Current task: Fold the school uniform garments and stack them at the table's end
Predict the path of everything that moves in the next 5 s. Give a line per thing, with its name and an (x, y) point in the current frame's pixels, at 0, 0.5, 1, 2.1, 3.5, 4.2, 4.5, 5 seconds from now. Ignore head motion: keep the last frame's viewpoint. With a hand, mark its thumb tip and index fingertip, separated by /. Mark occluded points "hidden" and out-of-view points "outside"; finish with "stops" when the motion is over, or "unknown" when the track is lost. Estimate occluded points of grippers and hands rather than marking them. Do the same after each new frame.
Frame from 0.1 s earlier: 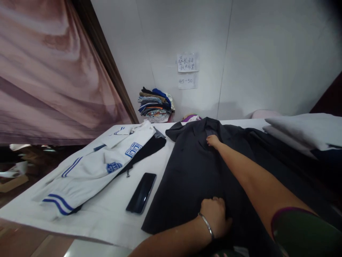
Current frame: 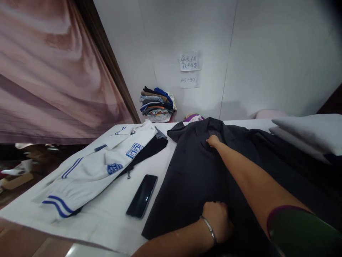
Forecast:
dark gray blazer: (214, 182) (220, 174) (225, 179) (230, 184) (233, 189) (227, 183) (221, 173) (218, 167)
left hand: (231, 224)/(227, 216) (243, 214)/(236, 211) (183, 175)/(180, 171) (174, 196)/(170, 186) (167, 207)/(161, 199) (196, 161)/(191, 153) (196, 163)/(191, 154) (197, 164)/(193, 155)
right hand: (205, 139)/(206, 140) (213, 131)/(214, 132) (216, 147)/(219, 141) (233, 175)/(232, 161) (226, 190)/(221, 178) (211, 154)/(209, 152) (211, 128)/(210, 128) (211, 127)/(211, 126)

